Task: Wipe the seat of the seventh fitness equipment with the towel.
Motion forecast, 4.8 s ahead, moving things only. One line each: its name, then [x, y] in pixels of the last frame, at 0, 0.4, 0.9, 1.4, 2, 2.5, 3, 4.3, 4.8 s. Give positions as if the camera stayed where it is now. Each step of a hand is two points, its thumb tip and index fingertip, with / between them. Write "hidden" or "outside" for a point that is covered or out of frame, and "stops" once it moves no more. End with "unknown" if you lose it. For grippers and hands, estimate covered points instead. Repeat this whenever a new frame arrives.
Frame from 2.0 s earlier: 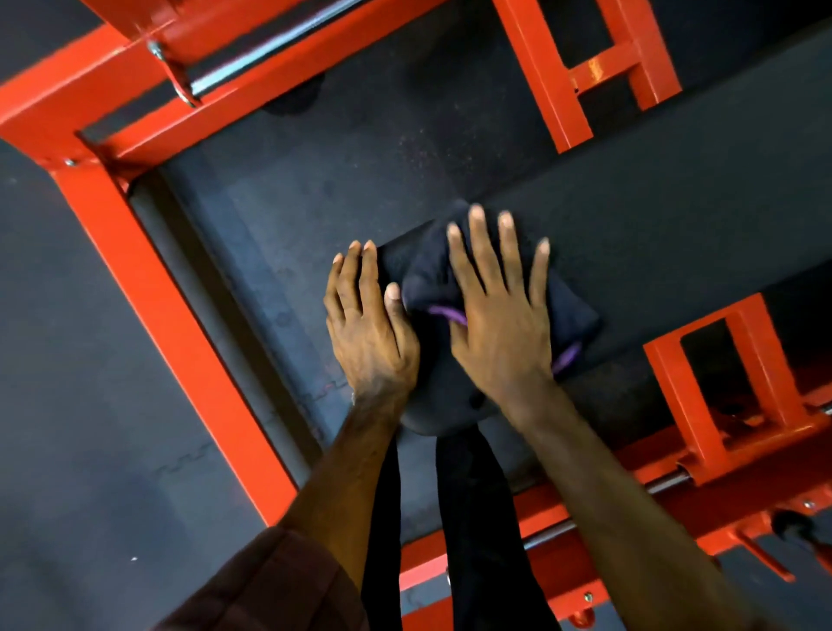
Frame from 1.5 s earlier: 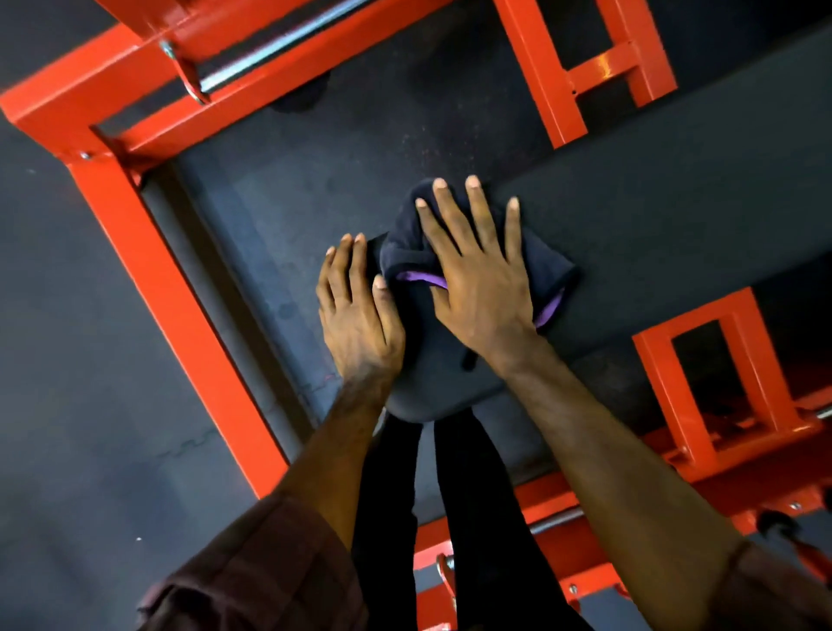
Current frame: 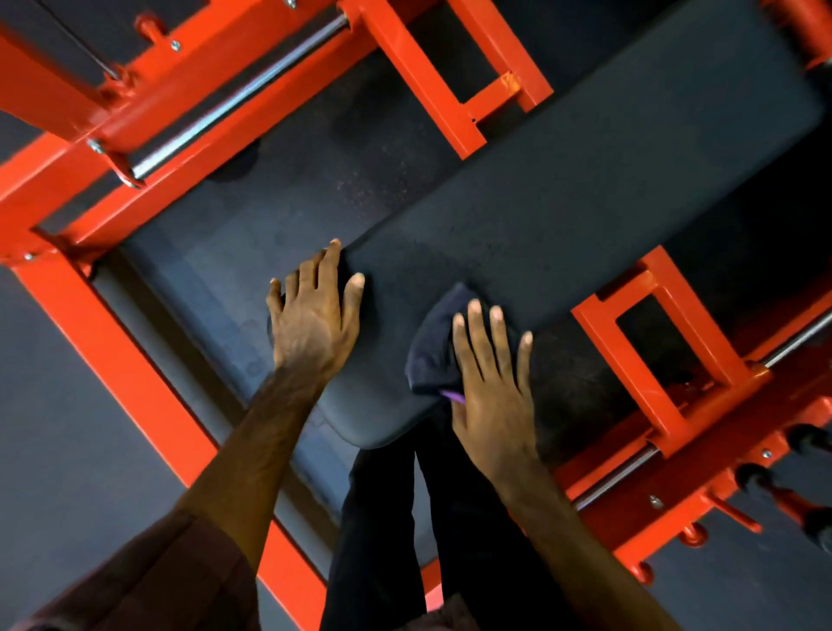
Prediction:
dark blue towel with purple lining: [458, 349] [475, 335] [491, 314] [473, 285] [466, 209] [486, 207] [540, 213] [549, 290] [579, 251]
left hand: [355, 277]/[329, 246] [372, 262]/[346, 231] [378, 261]/[355, 228] [369, 258]/[356, 224] [371, 258]/[361, 227] [402, 239]/[395, 198] [412, 221]/[404, 188] [467, 207]/[436, 168] [468, 206]/[437, 166]
right hand: [455, 394]/[471, 320] [472, 385]/[499, 308] [481, 355]/[501, 281] [441, 309]/[440, 239] [438, 215]/[448, 154] [471, 232]/[454, 167] [518, 241]/[517, 169] [534, 337]/[553, 262] [568, 289]/[580, 218]

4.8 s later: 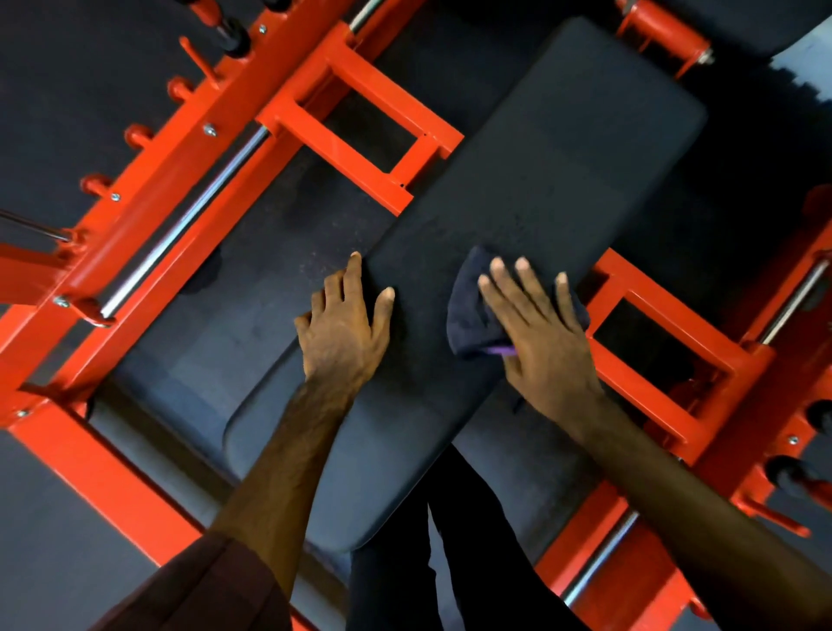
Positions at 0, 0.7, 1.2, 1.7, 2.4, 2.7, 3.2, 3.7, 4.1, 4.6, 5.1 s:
dark blue towel with purple lining: [504, 306] [525, 290] [513, 245] [475, 227] [488, 180] [516, 173] [528, 186] [565, 258] [568, 264] [586, 234] [599, 187]
left hand: [386, 291]/[350, 260] [398, 275]/[362, 244] [399, 274]/[364, 243] [396, 275]/[362, 245] [405, 250]/[381, 223] [421, 230]/[395, 206] [432, 215]/[404, 198] [456, 183]/[430, 168] [462, 181]/[433, 163] [469, 173]/[440, 153] [480, 164]/[450, 141]
right hand: [507, 344]/[494, 276] [539, 331]/[530, 255] [497, 276]/[498, 201] [470, 265]/[432, 206] [470, 204]/[452, 137] [499, 199]/[484, 128] [514, 221]/[487, 154] [566, 289]/[535, 230] [569, 301]/[550, 231] [595, 278]/[599, 197] [587, 232]/[596, 155]

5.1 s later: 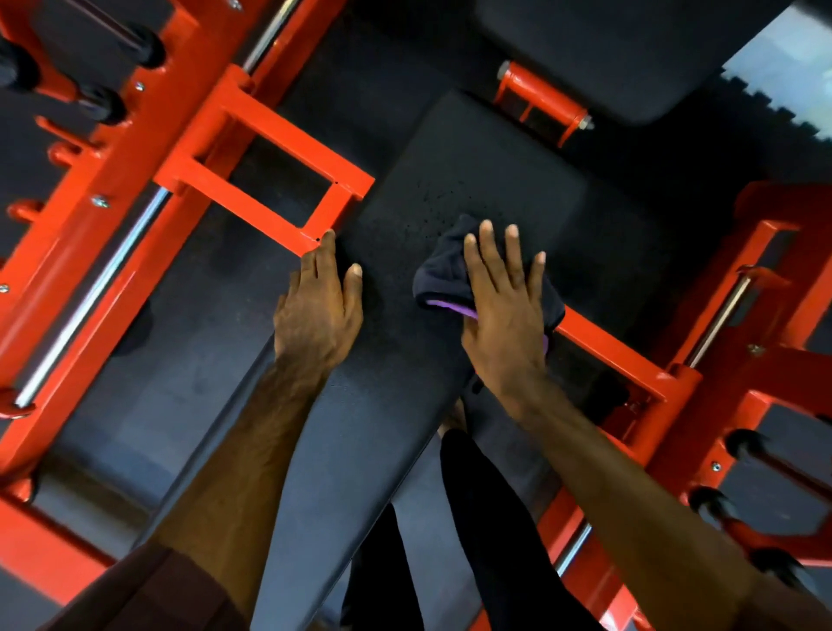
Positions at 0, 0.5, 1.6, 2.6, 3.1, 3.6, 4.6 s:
dark blue towel with purple lining: [481, 280] [476, 250] [494, 260] [414, 222] [418, 218] [489, 168] [552, 184]
left hand: [354, 269]/[325, 238] [354, 267]/[327, 237] [353, 265]/[328, 237] [344, 266]/[327, 239] [354, 248]/[339, 226] [370, 227]/[351, 200] [377, 225]/[360, 184]
right hand: [476, 324]/[473, 249] [494, 279]/[480, 229] [468, 275]/[468, 222] [369, 242]/[351, 195] [386, 235]/[364, 194] [457, 168]/[457, 118] [565, 155]/[594, 139]

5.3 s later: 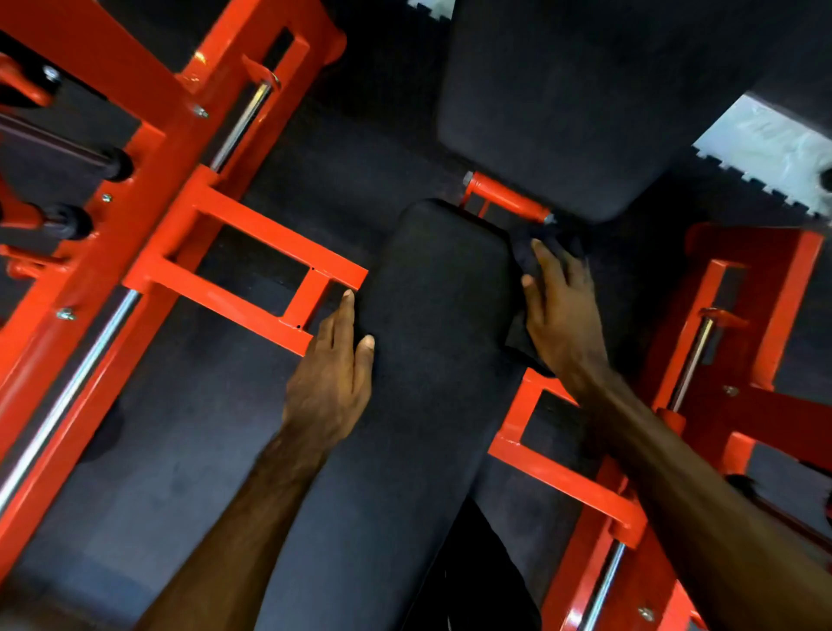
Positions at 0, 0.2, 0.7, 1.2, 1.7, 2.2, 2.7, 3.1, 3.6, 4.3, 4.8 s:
dark blue towel with purple lining: [541, 289] [498, 260] [442, 236] [422, 243] [401, 274] [358, 362] [330, 404] [295, 470] [276, 504] [224, 606] [214, 626]
left hand: [365, 338]/[345, 296] [364, 339]/[343, 296] [353, 373]/[324, 337] [314, 425]/[290, 399] [274, 488]/[254, 460] [248, 540]/[229, 506] [197, 619]/[191, 577] outside outside outside outside
right hand: [526, 276]/[536, 243] [468, 252]/[472, 215] [400, 242]/[401, 223] [361, 253]/[375, 246] [341, 299]/[347, 296] [302, 382]/[306, 371] [273, 413]/[286, 402] [233, 482]/[250, 469] [214, 517]/[235, 496] outside/[170, 605] outside/[162, 609]

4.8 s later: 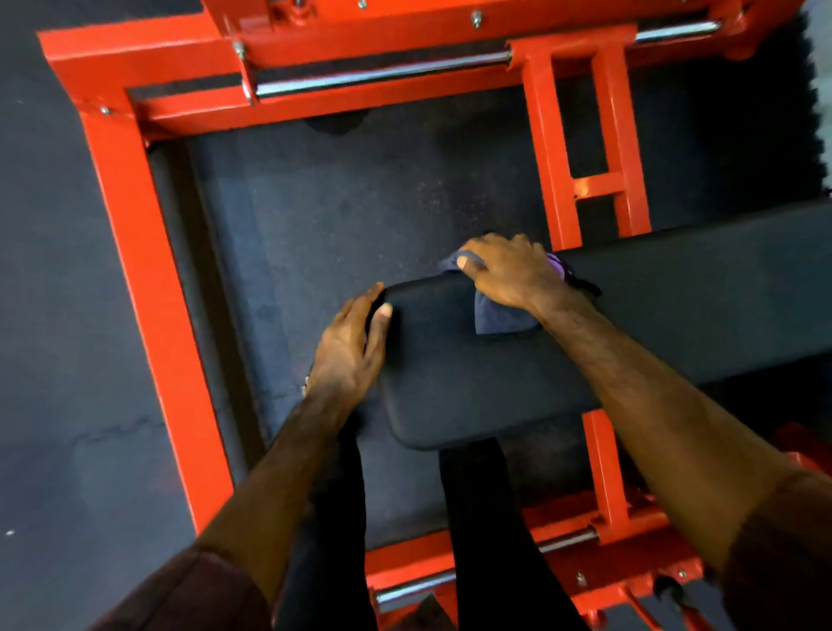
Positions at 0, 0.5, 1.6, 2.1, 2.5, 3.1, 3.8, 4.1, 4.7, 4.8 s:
dark blue towel with purple lining: [504, 294] [419, 307] [428, 442] [409, 446] [435, 441] [477, 430] [559, 413] [627, 394] [655, 387] [681, 377]
left hand: [384, 310]/[380, 291] [295, 313]/[321, 320] [382, 336]/[389, 307] [442, 332]/[454, 278] [475, 328]/[486, 273] [534, 302]/[541, 256] [636, 292]/[636, 238] [663, 283]/[668, 229] [694, 275]/[692, 224] [699, 274]/[695, 222]
right hand: [468, 260]/[466, 254] [366, 322]/[369, 308] [392, 457]/[384, 419] [425, 443]/[456, 452] [461, 446]/[485, 454] [544, 426]/[542, 414] [610, 411]/[615, 405] [682, 395]/[691, 393] [723, 378]/[726, 375] [753, 371]/[749, 368]

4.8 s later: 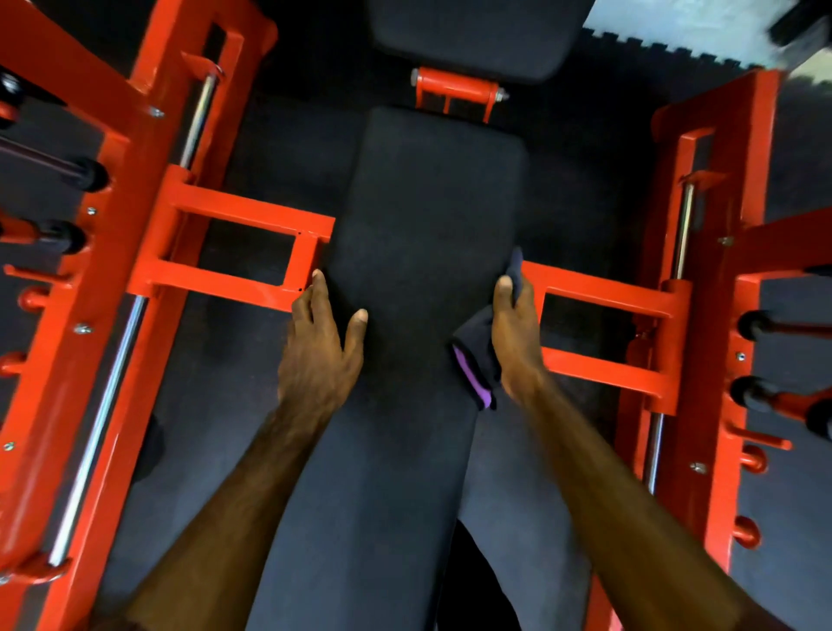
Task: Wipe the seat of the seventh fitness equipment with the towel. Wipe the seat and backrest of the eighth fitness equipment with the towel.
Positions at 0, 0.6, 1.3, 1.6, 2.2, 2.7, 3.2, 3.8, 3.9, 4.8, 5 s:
dark blue towel with purple lining: [484, 341] [512, 230] outside outside hidden hidden hidden hidden hidden hidden hidden
left hand: [360, 313]/[316, 279] [361, 310]/[316, 268] outside outside unknown
right hand: [504, 277]/[508, 262] [516, 168]/[515, 180] outside outside unknown

